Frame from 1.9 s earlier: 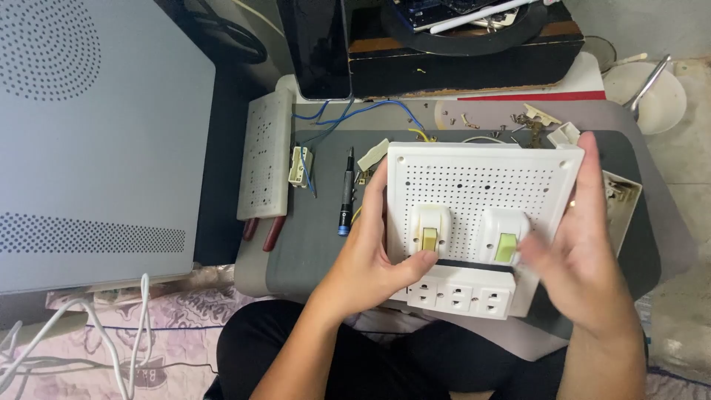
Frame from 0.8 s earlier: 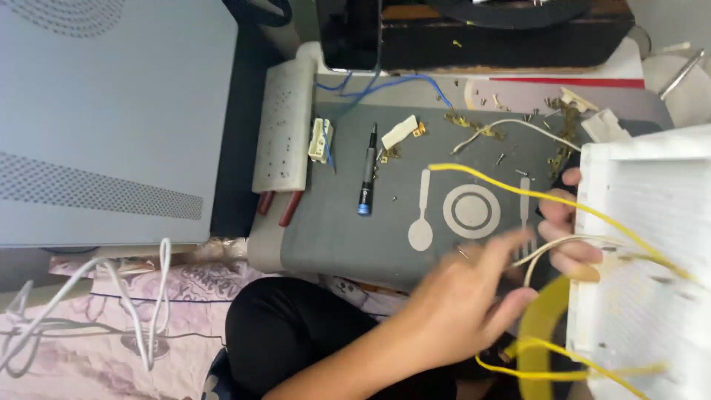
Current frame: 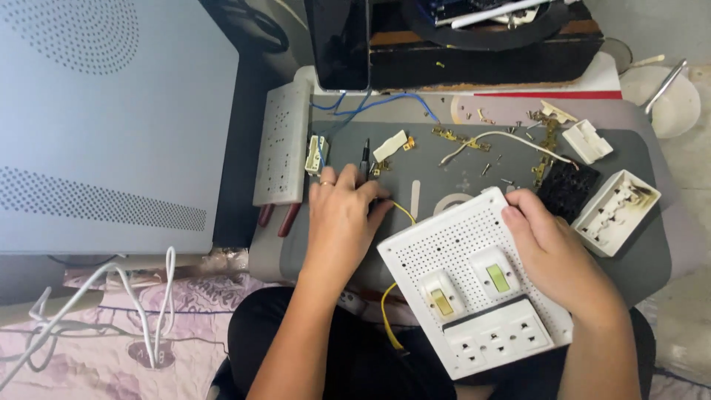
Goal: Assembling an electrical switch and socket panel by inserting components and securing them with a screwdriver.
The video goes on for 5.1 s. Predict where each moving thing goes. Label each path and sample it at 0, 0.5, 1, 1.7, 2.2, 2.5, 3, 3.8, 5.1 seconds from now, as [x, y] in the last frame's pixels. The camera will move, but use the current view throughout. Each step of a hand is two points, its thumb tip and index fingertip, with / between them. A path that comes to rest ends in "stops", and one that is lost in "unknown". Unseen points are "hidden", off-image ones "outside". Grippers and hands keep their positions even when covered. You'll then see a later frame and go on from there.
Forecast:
white switch and socket panel: [478, 283] [471, 278] [473, 282] [470, 281] [468, 285] [465, 281] [465, 279] [463, 278] [471, 293]
black screwdriver with blue cap: [364, 169] [365, 163] [361, 150] [354, 156] [348, 160] stops
flat cream fuse cover: [390, 146] [390, 146] [390, 146] [399, 141] [393, 151] [423, 238] [419, 242] [419, 214] [420, 190]
cream fuse holder housing: [317, 154] [317, 154] [317, 154] [317, 154] [317, 154] [317, 154] [317, 154] [317, 154] [335, 165]
left hand: [388, 202]/[382, 194] [345, 193]/[371, 171] [387, 179]/[392, 174] [386, 153]/[389, 138] [368, 157]/[378, 155] [410, 237]/[417, 234] [405, 233]/[423, 224] [404, 209]/[402, 211] [330, 171]/[319, 158]
right hand: [508, 210]/[505, 223] [508, 207]/[493, 189] [505, 211]/[484, 177] [460, 265]/[488, 174] [458, 256]/[481, 197] [453, 256]/[435, 215] [446, 262]/[427, 225] [455, 256]/[437, 214] [463, 266]/[451, 220]

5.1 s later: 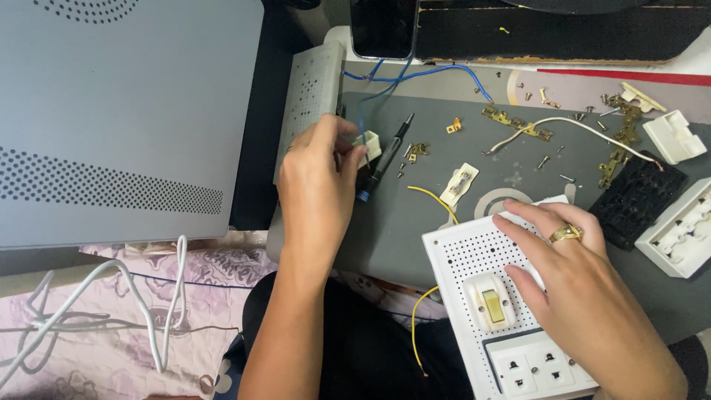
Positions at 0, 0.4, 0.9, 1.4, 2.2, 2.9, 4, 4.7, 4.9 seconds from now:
white switch and socket panel: [513, 306] [512, 304] [514, 301] [521, 292] [520, 294] [549, 304] [520, 296] [522, 289] [522, 289]
cream fuse holder housing: [368, 148] [372, 158] [454, 214] [447, 196] hidden hidden [390, 232] stops
blue wire: [361, 106] [351, 107] [357, 114] [357, 114] [357, 114] [357, 114] [353, 115] [380, 125] [383, 175]
left hand: [360, 154]/[350, 139] [359, 143]/[348, 125] [436, 210]/[445, 180] [429, 192]/[434, 171] [416, 216]/[434, 208] [426, 207]/[430, 214] [334, 164]/[361, 147] [384, 148]/[385, 156] [333, 193]/[349, 197]
right hand: [505, 274]/[497, 220] [504, 273]/[497, 220] [508, 278]/[499, 222] [515, 255]/[523, 202] [535, 263]/[511, 211] [569, 263]/[538, 216] [534, 267]/[502, 222] [521, 261]/[512, 212] [529, 259]/[512, 211]

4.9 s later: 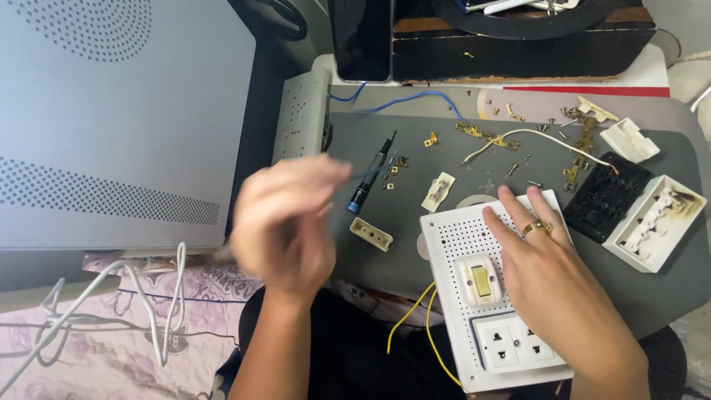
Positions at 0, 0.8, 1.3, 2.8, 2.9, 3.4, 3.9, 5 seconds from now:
white switch and socket panel: [501, 288] [495, 273] [504, 272] [499, 278] stops
cream fuse holder housing: [371, 234] [380, 233] [450, 236] [473, 230] [473, 230] [482, 221] [477, 223] [474, 226]
blue wire: [353, 178] [406, 218] [427, 234] hidden [442, 219] [419, 206] hidden [360, 177]
small brass contact clip: [400, 162] [400, 162] [400, 162] [400, 162] [400, 162] [400, 162] [400, 162] [437, 220]
left hand: [312, 195]/[325, 198] [377, 240]/[366, 234] [444, 248]/[426, 230] [434, 220]/[431, 228] [438, 222]/[434, 226] [408, 204]/[406, 213] [393, 169]/[389, 147] [438, 227]/[427, 227]
right hand: [504, 258]/[486, 214] [494, 238]/[485, 199] [453, 279]/[453, 207] [474, 248]/[485, 225] [475, 249]/[485, 226] [485, 239]/[493, 212] [479, 239]/[482, 212] [471, 242]/[478, 217]

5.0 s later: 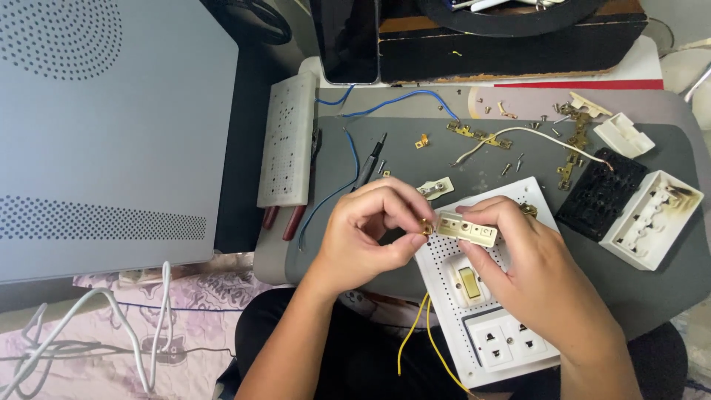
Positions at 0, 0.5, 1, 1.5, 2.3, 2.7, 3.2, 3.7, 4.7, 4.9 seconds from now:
small brass contact clip: [427, 228] [438, 232] [442, 233] [443, 238] [444, 232] [448, 231] [447, 235] [448, 232] [448, 227] hidden
left hand: [427, 235]/[417, 236] [434, 232]/[439, 225] [445, 243]/[441, 227] [457, 256]/[444, 233] [457, 256]/[451, 218] [444, 242]/[446, 220] [443, 243]/[445, 224] [458, 242]/[452, 229] [443, 237]/[433, 235] [432, 243]/[433, 241]
right hand: [464, 247]/[470, 221] [463, 248]/[469, 221] [465, 248]/[472, 224] [465, 248]/[470, 224] [465, 251]/[470, 223] [466, 248]/[464, 234] [462, 246]/[457, 241] [472, 243]/[463, 236] [471, 238]/[475, 242] [472, 238]/[476, 243]

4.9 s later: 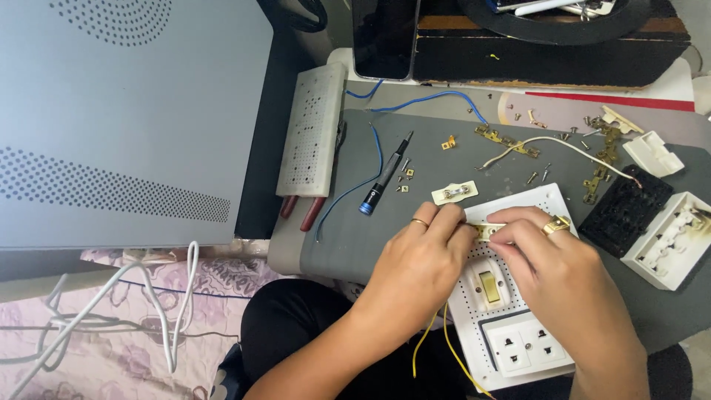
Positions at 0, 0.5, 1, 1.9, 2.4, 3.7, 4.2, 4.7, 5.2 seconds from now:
cream fuse holder housing: [489, 232] [490, 230] [487, 234] [493, 232] [498, 232] [498, 232] [496, 234] [489, 237] [495, 245]
tiny square brass nut: [403, 189] hidden hidden [454, 220] [461, 227] [483, 231] [479, 231] hidden hidden
left hand: [458, 245]/[459, 243] [404, 217]/[396, 219] [401, 191]/[395, 190] [446, 216]/[444, 221] [458, 233]/[463, 209] [471, 229]/[480, 227] [478, 260]/[482, 216] [475, 260]/[471, 232] [472, 248]/[479, 230]
right hand: [499, 243]/[502, 248] [499, 241]/[512, 246] [497, 244]/[512, 252] [499, 246]/[519, 251] [515, 245]/[529, 243] [497, 246]/[515, 246] [498, 250]/[512, 242] [493, 251]/[499, 223] [490, 261]/[499, 235]

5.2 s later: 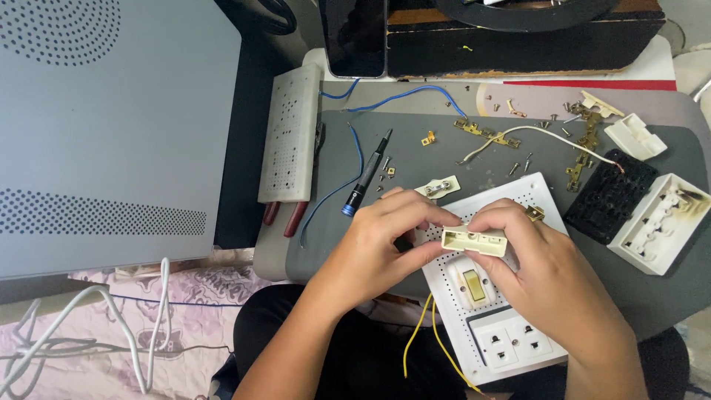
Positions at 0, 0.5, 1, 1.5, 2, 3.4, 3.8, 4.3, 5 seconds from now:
cream fuse holder housing: [474, 241] [477, 237] [472, 242] [473, 243] [474, 245] [466, 245] [463, 243] [474, 240] [503, 204]
small brass contact clip: hidden [379, 215] [396, 214] [446, 249] [452, 247] [454, 244] hidden hidden hidden
left hand: [450, 246]/[455, 227] [366, 190]/[368, 190] [390, 214]/[384, 215] [453, 259]/[449, 241] [468, 259]/[457, 236] [448, 254]/[450, 233] [464, 259]/[458, 237] [473, 266]/[464, 231] [472, 321]/[455, 280]
right hand: [473, 256]/[479, 230] [472, 255]/[470, 226] [469, 260]/[467, 234] [468, 259]/[464, 232] [470, 259]/[467, 231] [469, 259]/[459, 236] [467, 253]/[465, 239] [494, 250]/[487, 240] [514, 210]/[509, 209]

